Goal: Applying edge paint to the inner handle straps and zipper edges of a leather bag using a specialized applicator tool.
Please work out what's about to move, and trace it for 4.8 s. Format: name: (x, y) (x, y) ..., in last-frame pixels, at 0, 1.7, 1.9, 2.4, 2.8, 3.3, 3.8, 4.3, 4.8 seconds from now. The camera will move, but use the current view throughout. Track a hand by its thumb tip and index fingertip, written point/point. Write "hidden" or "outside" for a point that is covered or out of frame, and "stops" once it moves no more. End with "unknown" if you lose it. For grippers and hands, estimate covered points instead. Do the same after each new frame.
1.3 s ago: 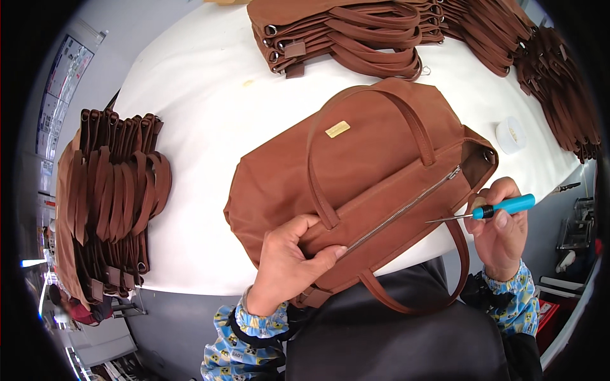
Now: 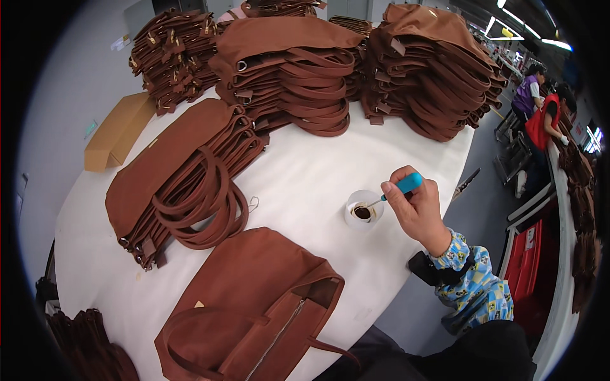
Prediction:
brown zippered tote bag: (250, 310) (237, 332) stops
teal-handled applicator awl: (400, 188) (286, 363) (284, 362) (286, 353) (285, 353) (282, 359) (286, 365) outside outside
left hand: outside (263, 372)/(251, 371) stops
right hand: (383, 184)/(391, 188) (292, 370)/(280, 359) (286, 369)/(277, 357) (287, 359)/(280, 348) (287, 360)/(279, 348) (284, 366)/(276, 353) (288, 372)/(278, 358) outside outside

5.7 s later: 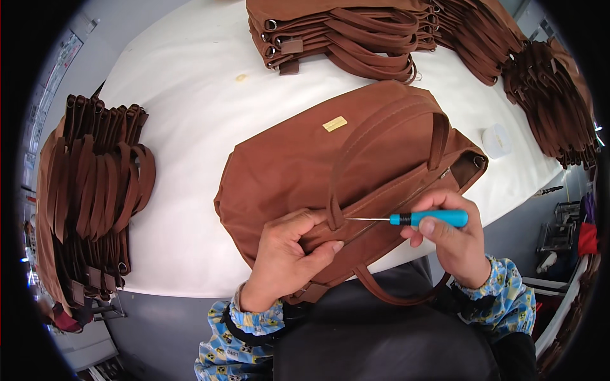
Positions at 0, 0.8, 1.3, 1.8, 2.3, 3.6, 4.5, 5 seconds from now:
teal-handled applicator awl: (419, 219) (520, 183) (514, 187) (520, 185) (517, 192) stops
left hand: (336, 246)/(334, 220) (242, 248)/(232, 231) (301, 315)/(302, 266) (252, 254)/(229, 225) (268, 248)/(240, 220) (205, 216)/(219, 192) (248, 245)/(228, 231) (287, 262)/(279, 240)
right hand: (420, 225)/(414, 211) (532, 184)/(524, 176) (527, 188)/(520, 180) (532, 191)/(524, 181) (527, 196)/(521, 184) stops

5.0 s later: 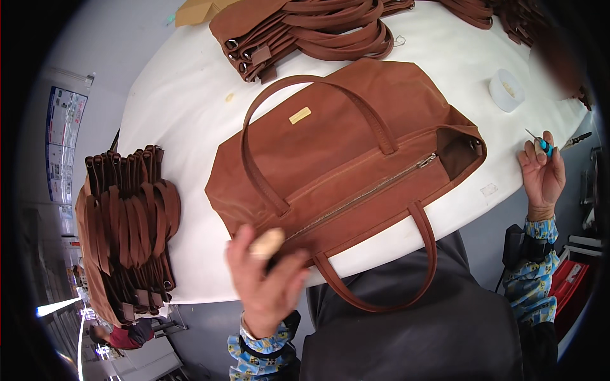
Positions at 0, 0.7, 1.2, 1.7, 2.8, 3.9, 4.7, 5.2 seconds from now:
brown zippered tote bag: (341, 169) (341, 167) (340, 170) (340, 170) (335, 172) (330, 181) stops
teal-handled applicator awl: (543, 145) (543, 146) (542, 145) (540, 142) (532, 143) (542, 109) (538, 112) (537, 112)
left hand: (295, 262)/(279, 244) (349, 272)/(355, 231) (326, 277)/(327, 251) (252, 255)/(239, 253) (240, 256)/(227, 270) (247, 257)/(239, 258) (244, 257)/(239, 260) (246, 262)/(240, 262)
right hand: (555, 149)/(545, 134) (554, 150)/(544, 133) (554, 148)/(544, 134) (552, 146)/(543, 134) (542, 139)/(534, 135) (535, 97)/(535, 103) (529, 101)/(530, 108) (533, 102)/(532, 105)

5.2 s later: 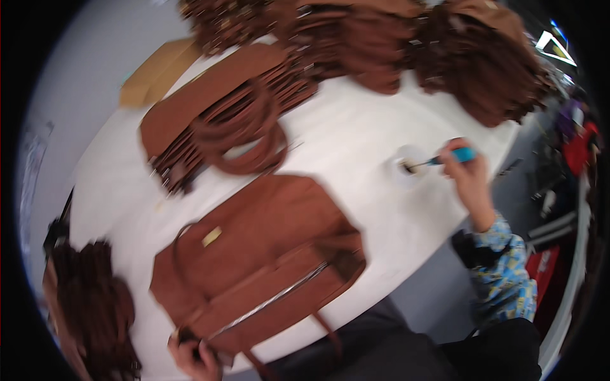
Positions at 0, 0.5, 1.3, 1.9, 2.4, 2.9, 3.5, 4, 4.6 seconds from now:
brown zippered tote bag: (259, 267) (253, 263) (235, 283) (237, 277) stops
teal-handled applicator awl: (448, 158) (465, 137) (431, 222) (290, 327) (286, 324) (285, 325) (295, 323) (298, 322) (299, 335)
left hand: (202, 341)/(197, 342) (219, 345)/(208, 325) (213, 349)/(205, 338) (246, 341)/(233, 329) stops
right hand: (442, 151)/(443, 153) (470, 127)/(464, 129) (444, 199)/(431, 208) (294, 336)/(287, 323) (287, 333)/(282, 319) (287, 333)/(281, 320) (297, 331)/(291, 317) (300, 331)/(295, 319) (302, 344)/(293, 333)

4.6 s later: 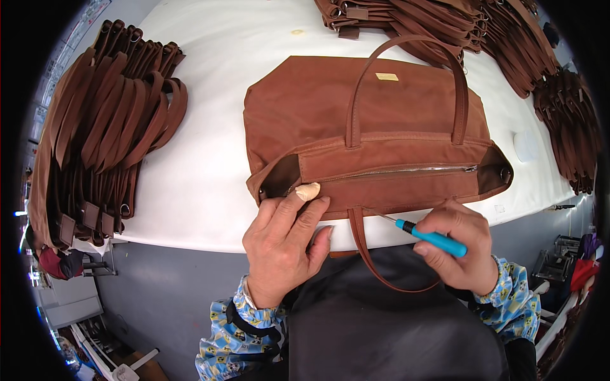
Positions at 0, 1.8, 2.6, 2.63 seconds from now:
teal-handled applicator awl: (424, 234) (420, 221) (419, 233) (416, 236)
right hand: (416, 248)/(421, 229) (413, 227)/(419, 219) (407, 250)/(413, 243) (407, 250)/(413, 244)

